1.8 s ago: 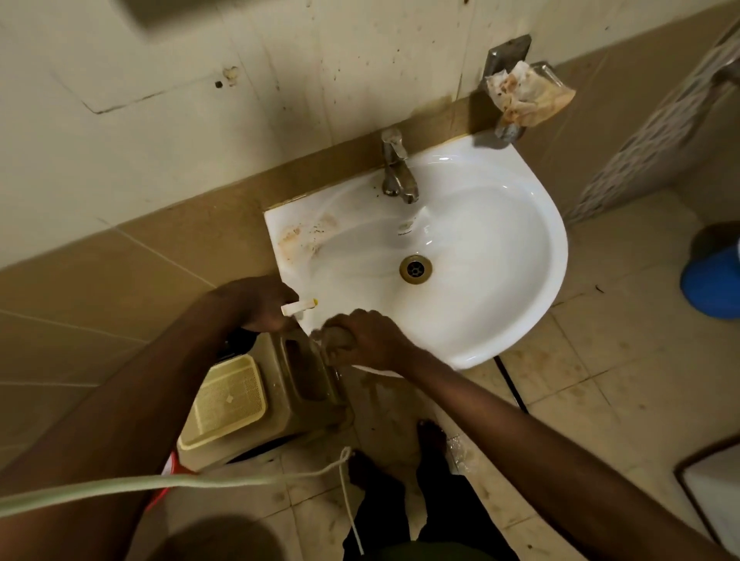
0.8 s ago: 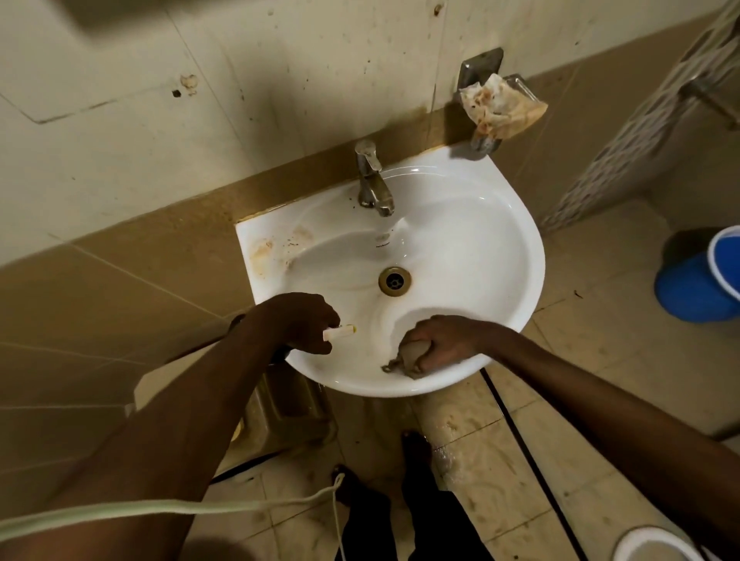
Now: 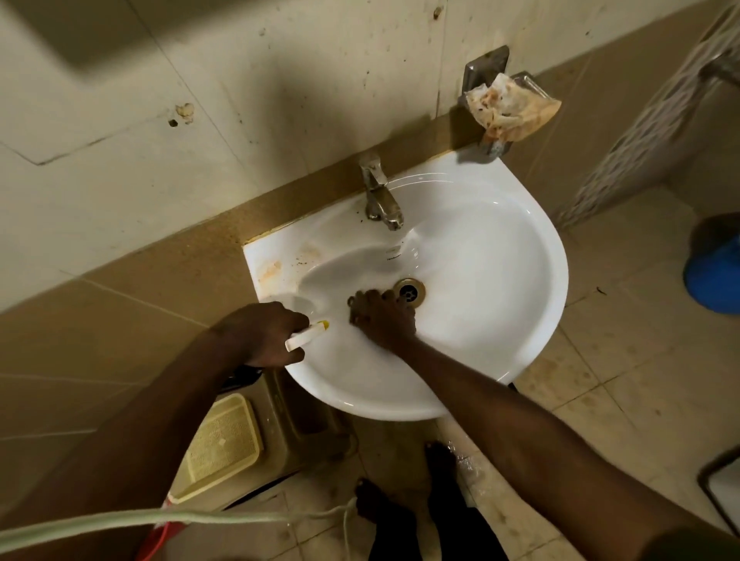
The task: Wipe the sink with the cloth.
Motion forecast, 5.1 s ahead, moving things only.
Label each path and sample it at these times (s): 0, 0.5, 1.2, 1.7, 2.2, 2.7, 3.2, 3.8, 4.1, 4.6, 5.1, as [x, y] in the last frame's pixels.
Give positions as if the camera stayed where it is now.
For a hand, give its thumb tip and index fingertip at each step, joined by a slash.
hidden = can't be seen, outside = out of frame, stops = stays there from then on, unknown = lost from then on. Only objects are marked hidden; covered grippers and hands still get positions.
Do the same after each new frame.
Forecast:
black spray bottle with white nozzle: [247, 370] [192, 380] [183, 352] [164, 350] [154, 314] [211, 284] [219, 287] [290, 304] [282, 301] [183, 268] [172, 279]
brown cloth: [361, 309] [298, 353] [296, 360] [284, 347] [272, 281] [279, 322] [321, 317] [355, 309] [359, 298] [261, 284] [272, 260]
left hand: [305, 351]/[297, 341] [293, 352]/[279, 336] [249, 326]/[253, 308] [229, 321]/[230, 309] [221, 285]/[230, 271] [273, 285]/[267, 275] [279, 291]/[281, 278] [347, 304]/[343, 299] [339, 299]/[334, 298] [252, 256]/[253, 250] [239, 263]/[236, 261]
right hand: [357, 318]/[370, 300] [288, 370]/[296, 339] [277, 365]/[296, 362] [284, 362]/[295, 356] [254, 304]/[272, 282] [252, 343]/[273, 335] [315, 320]/[339, 315] [342, 316]/[361, 308] [352, 298]/[367, 292] [246, 302]/[264, 290] [253, 263]/[274, 257]

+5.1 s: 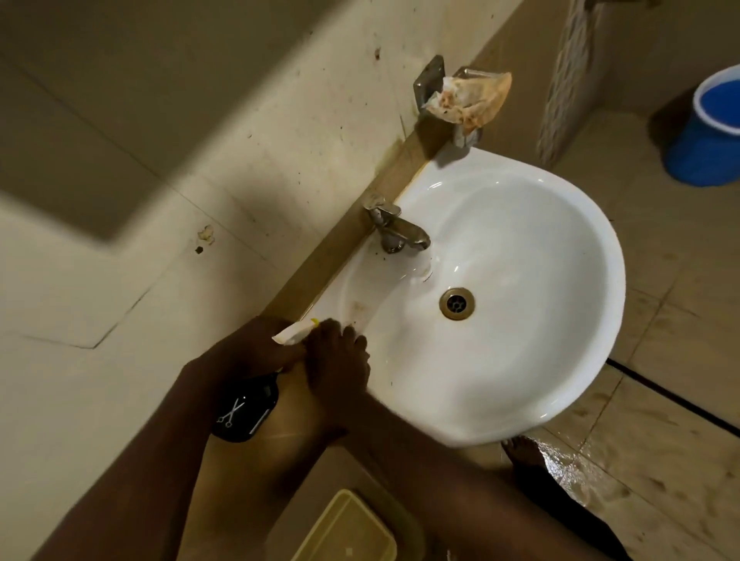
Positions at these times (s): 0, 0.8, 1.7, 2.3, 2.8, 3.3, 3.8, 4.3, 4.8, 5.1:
black spray bottle with white nozzle: [250, 399] [273, 360] [287, 334] [307, 335] [310, 342] [305, 339] [296, 310] [305, 316] [297, 347] [302, 347]
brown cloth: [325, 335] [331, 341] [360, 286] [379, 299] [378, 332] [369, 356] [337, 329] [399, 314] [432, 230] [375, 318]
left hand: [302, 351]/[298, 351] [329, 321]/[321, 315] [344, 292]/[337, 284] [364, 307]/[357, 302] [364, 315]/[360, 313] [361, 308]/[354, 301] [351, 281]/[351, 276] [370, 287]/[369, 276] [356, 311]/[352, 307] [359, 319]/[354, 316]
right hand: [310, 347]/[325, 332] [317, 359]/[335, 339] [349, 294]/[353, 280] [367, 298]/[384, 287] [370, 331]/[385, 328] [366, 359]/[376, 347] [326, 351]/[339, 333] [355, 301]/[362, 288] [428, 235]/[441, 230] [364, 317]/[374, 308]

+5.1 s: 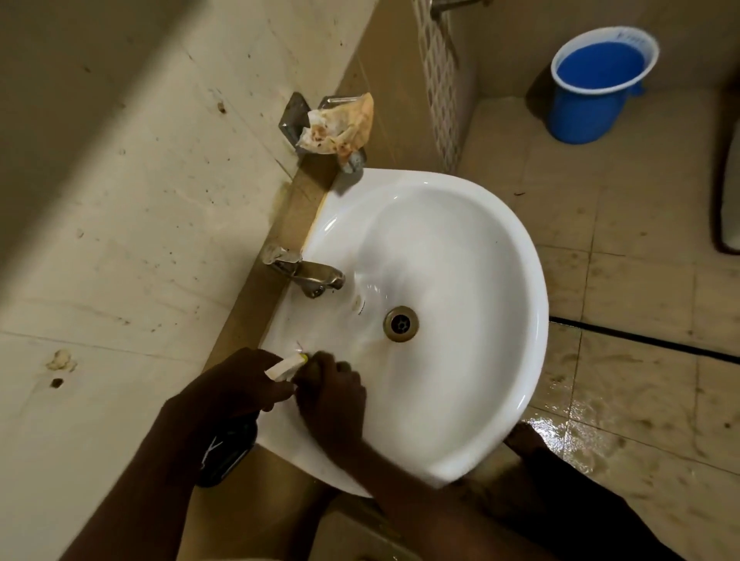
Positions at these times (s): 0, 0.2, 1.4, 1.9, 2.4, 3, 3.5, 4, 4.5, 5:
black spray bottle with white nozzle: [232, 441] [245, 416] [274, 378] [264, 382] [278, 401] [247, 421] [221, 414] [237, 412] [248, 397] [231, 372]
brown cloth: [313, 372] [310, 393] [371, 268] [348, 274] [377, 289] [306, 360] [334, 333] [315, 353] [372, 310] [330, 336]
left hand: [291, 384]/[287, 381] [304, 362]/[294, 358] [327, 326]/[315, 326] [309, 320]/[301, 323] [325, 340]/[309, 342] [296, 350]/[278, 355] [273, 344]/[264, 351] [286, 352]/[278, 350] [295, 339]/[287, 339] [284, 312]/[276, 309]
right hand: [300, 376]/[311, 361] [300, 388]/[311, 380] [365, 261]/[376, 259] [322, 279]/[341, 276] [370, 279]/[377, 284] [289, 377]/[303, 357] [286, 314]/[284, 311] [301, 367]/[309, 349] [370, 304]/[373, 308] [278, 331]/[284, 311]

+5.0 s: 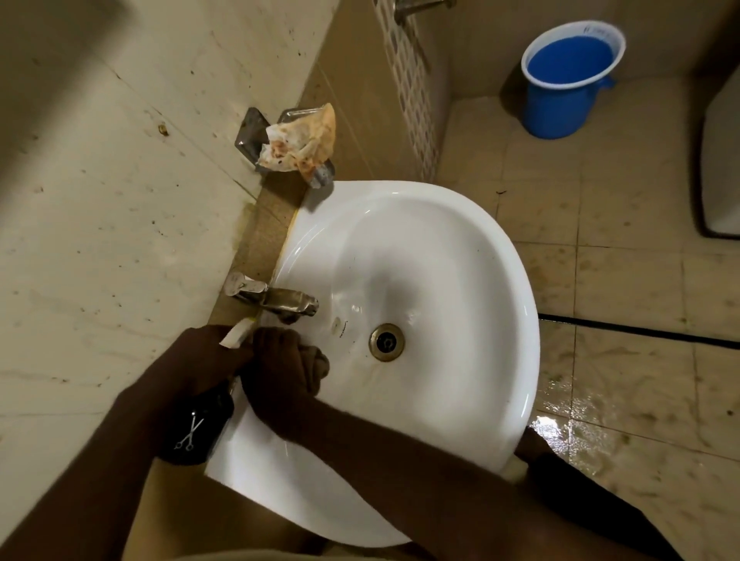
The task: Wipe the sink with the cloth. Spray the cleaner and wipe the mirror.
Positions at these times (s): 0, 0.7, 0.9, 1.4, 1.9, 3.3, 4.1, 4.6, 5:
black spray bottle with white nozzle: [198, 419] [203, 470] [220, 491] [236, 460] [264, 426] [256, 509] [338, 439] hidden hidden
brown cloth: [310, 363] [317, 344] [313, 422] [339, 358] [318, 382] [351, 384] [348, 261] hidden hidden
left hand: [254, 346]/[246, 341] [264, 392]/[259, 381] [289, 425]/[281, 409] [294, 389]/[277, 388] [321, 365]/[308, 364] [287, 411]/[266, 389] [342, 330]/[333, 343] unknown
right hand: [253, 364]/[258, 341] [300, 353]/[316, 334] [304, 428]/[317, 409] [335, 359]/[335, 357] [310, 384]/[307, 379] [346, 393]/[350, 383] [332, 276]/[344, 268] unknown

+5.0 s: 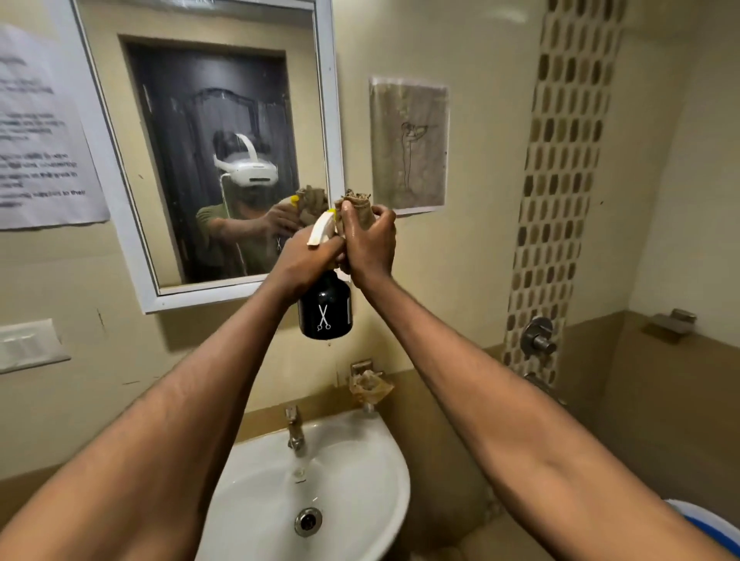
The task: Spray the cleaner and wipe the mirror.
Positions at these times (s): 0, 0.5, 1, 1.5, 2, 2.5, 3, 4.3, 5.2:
black spray bottle with white nozzle: [326, 296] [340, 257] [335, 220] [328, 136] [325, 117] [332, 113] [329, 127] [326, 161] [328, 176]
brown cloth: [357, 216] [365, 201] [368, 141] [380, 29] [368, 14] outside [331, 36] [329, 29] [328, 28]
left hand: [344, 241]/[348, 249] [353, 202]/[358, 202] [350, 159]/[347, 170] [343, 76]/[344, 89] [336, 54]/[336, 70] [342, 49]/[344, 63] [345, 62]/[345, 76] [340, 105]/[340, 120] [338, 119]/[339, 131]
right hand: [346, 203]/[367, 209] [351, 194]/[355, 185] [350, 132]/[365, 126] [364, 30]/[382, 9] [356, 15]/outside [346, 6]/outside [327, 56]/[327, 21] [328, 43]/[328, 6] [326, 42]/[328, 9]

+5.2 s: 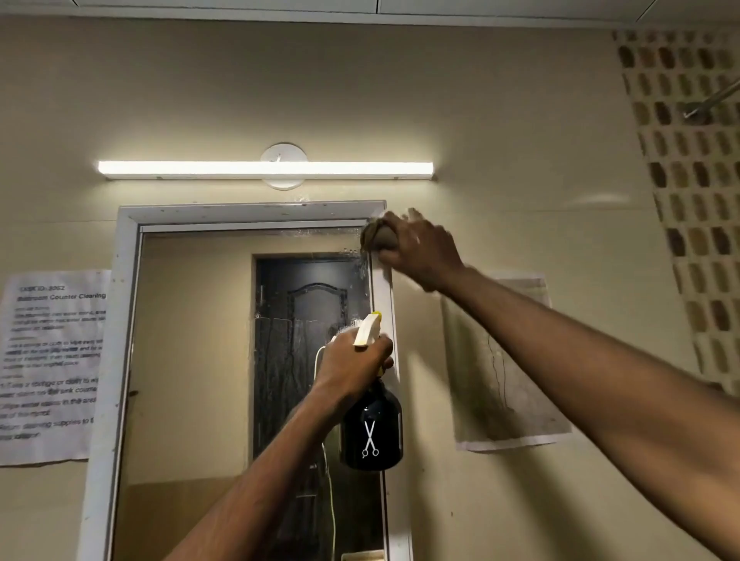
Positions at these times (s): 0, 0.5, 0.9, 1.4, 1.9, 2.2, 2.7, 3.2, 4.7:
black spray bottle with white nozzle: [371, 416] [378, 413] [374, 426] [379, 433] [385, 445] [384, 450] [382, 489] [375, 497] [392, 523]
brown cloth: [382, 236] [387, 250] [391, 298] [393, 299] [389, 275] [384, 247] [383, 270] [387, 299] [391, 355]
left hand: [388, 336]/[390, 349] [397, 334]/[398, 348] [389, 347]/[391, 360] [395, 350]/[395, 365] [402, 361]/[403, 379] [400, 361]/[396, 378] [399, 396]/[395, 413] [390, 406]/[388, 422] [404, 430]/[400, 441]
right hand: [378, 250]/[382, 220] [381, 264]/[384, 236] [389, 318]/[388, 284] [387, 317]/[390, 287] [382, 295]/[388, 265] [377, 262]/[383, 235] [379, 284]/[385, 258] [382, 313]/[386, 284] [391, 373]/[390, 338]

